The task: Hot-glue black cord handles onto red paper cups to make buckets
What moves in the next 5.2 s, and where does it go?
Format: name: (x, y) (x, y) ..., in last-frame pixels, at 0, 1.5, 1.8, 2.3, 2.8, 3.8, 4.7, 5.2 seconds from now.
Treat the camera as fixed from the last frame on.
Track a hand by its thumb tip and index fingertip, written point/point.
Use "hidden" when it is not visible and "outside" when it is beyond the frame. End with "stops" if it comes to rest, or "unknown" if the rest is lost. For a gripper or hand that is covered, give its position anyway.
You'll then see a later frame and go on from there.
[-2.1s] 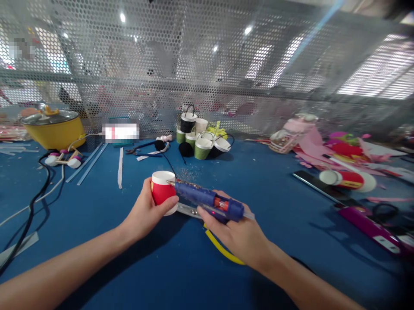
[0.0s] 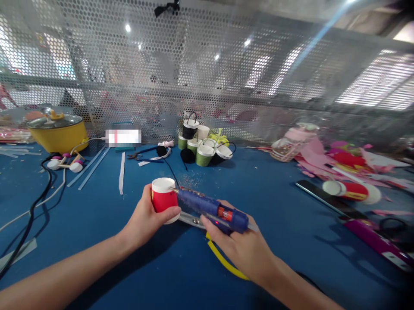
red and white paper cup: (165, 199) (166, 199) (165, 199) (165, 198) (166, 199) (165, 196) (174, 230) (172, 225)
blue hot glue gun: (213, 210) (219, 210) (210, 214) (217, 211) (214, 213) (227, 198) (218, 180) (220, 185)
left hand: (179, 205)/(165, 189) (180, 206)/(166, 187) (181, 206)/(166, 187) (180, 205)/(166, 186) (181, 206)/(166, 186) (179, 203)/(166, 186) (185, 254)/(175, 212) (183, 249)/(173, 207)
right hand: (206, 215)/(205, 220) (208, 212)/(204, 216) (200, 217)/(202, 222) (207, 213)/(203, 217) (204, 215)/(202, 220) (209, 207)/(213, 218) (210, 178)/(212, 184) (178, 193)/(178, 196)

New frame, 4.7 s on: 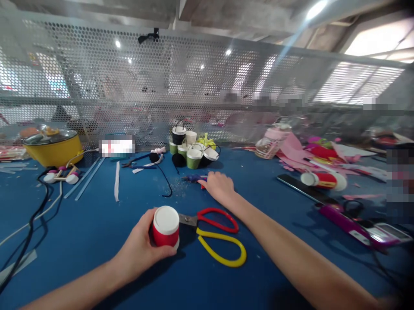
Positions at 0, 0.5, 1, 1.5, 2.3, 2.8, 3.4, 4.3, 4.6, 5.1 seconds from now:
red and white paper cup: (166, 228) (164, 224) (158, 185) (162, 189) (166, 219) stops
short black cord piece: (167, 195) (165, 195) (177, 176) (175, 179) (168, 206) stops
left hand: (176, 248)/(166, 212) (173, 243)/(164, 207) (166, 195)/(157, 178) (171, 195)/(162, 186) (175, 221)/(166, 203) (174, 217)/(166, 202) (164, 205)/(167, 201) (161, 203)/(167, 203) stops
right hand: (198, 179)/(201, 184) (170, 195)/(170, 198) (179, 172)/(181, 176) (179, 175)/(180, 178) (174, 199)/(177, 205) (171, 202)/(173, 205) (172, 202)/(172, 205) (176, 202)/(174, 201) stops

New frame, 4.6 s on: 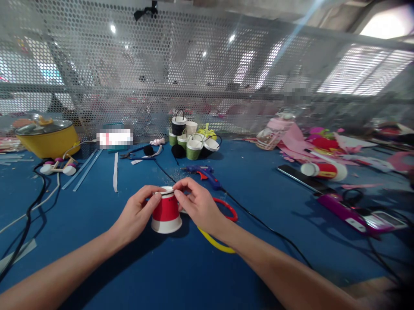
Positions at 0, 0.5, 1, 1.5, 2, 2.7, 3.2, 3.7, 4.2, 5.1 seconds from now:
right hand: (176, 191)/(175, 191) (174, 191)/(172, 191) (173, 191)/(171, 191) (173, 191)/(170, 191) (172, 190)/(170, 192) (174, 188)/(171, 190) (176, 188)/(171, 189) (171, 199)/(166, 196) stops

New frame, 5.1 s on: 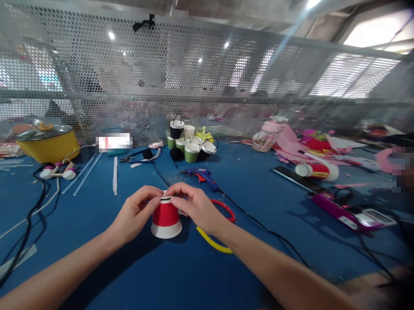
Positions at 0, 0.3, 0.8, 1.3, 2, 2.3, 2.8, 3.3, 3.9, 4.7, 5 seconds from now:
red and white paper cup: (166, 216) (166, 215) (164, 215) (159, 201) (156, 199) (152, 191) (152, 170) (150, 172) stops
blue hot glue gun: (202, 175) (202, 175) (202, 175) (202, 175) (201, 174) (201, 156) (204, 163) stops
short black cord piece: (166, 199) (167, 199) (167, 197) (171, 192) (171, 196) (169, 188) (167, 172) (165, 174) stops
left hand: (159, 197)/(164, 200) (159, 197)/(163, 200) (159, 196)/(162, 192) (169, 208)/(162, 186) (162, 211)/(153, 190) (158, 197)/(147, 179) (156, 173)/(146, 157) (153, 171)/(145, 161) stops
right hand: (171, 198)/(167, 198) (173, 197)/(168, 198) (168, 210)/(165, 195) (166, 201)/(169, 188) (207, 184)/(204, 179) (202, 171)/(203, 171) (196, 175)/(196, 180) (193, 177)/(203, 189) (194, 177)/(207, 190) (193, 176)/(202, 190) (194, 175)/(198, 187)

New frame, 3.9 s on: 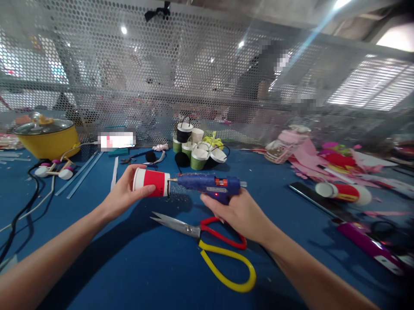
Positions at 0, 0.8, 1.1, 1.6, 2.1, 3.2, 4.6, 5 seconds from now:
right hand: (202, 195)/(217, 213) (201, 194)/(212, 212) (202, 193)/(206, 207) (201, 193)/(205, 206) (202, 191)/(205, 205) (201, 193)/(204, 205) (203, 197)/(218, 213) (203, 196)/(219, 214)

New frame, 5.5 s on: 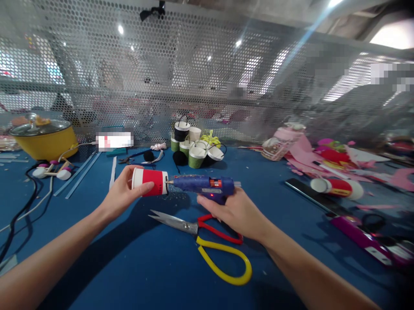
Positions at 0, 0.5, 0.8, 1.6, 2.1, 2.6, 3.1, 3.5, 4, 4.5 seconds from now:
blue hot glue gun: (208, 185) (208, 186) (208, 185) (211, 181) (208, 183) (209, 181) (211, 176) (211, 183) (209, 182) (218, 173)
short black cord piece: (166, 184) (167, 184) (167, 184) (167, 184) (168, 185) (169, 186) (169, 187) (168, 185) (168, 184) (167, 174)
left hand: (154, 181)/(145, 170) (155, 180)/(145, 170) (154, 181)/(145, 170) (154, 181)/(144, 170) (154, 182)/(146, 170) (155, 182)/(146, 171) (154, 181)/(148, 171) (153, 180)/(146, 171) (153, 179)/(146, 170) (151, 177)/(148, 181)
right hand: (198, 197)/(210, 210) (200, 195)/(211, 209) (200, 195)/(210, 208) (201, 192)/(217, 209) (199, 194)/(214, 210) (199, 191)/(213, 209) (201, 187)/(204, 200) (200, 195)/(206, 207) (200, 194)/(207, 207) (204, 185)/(201, 192)

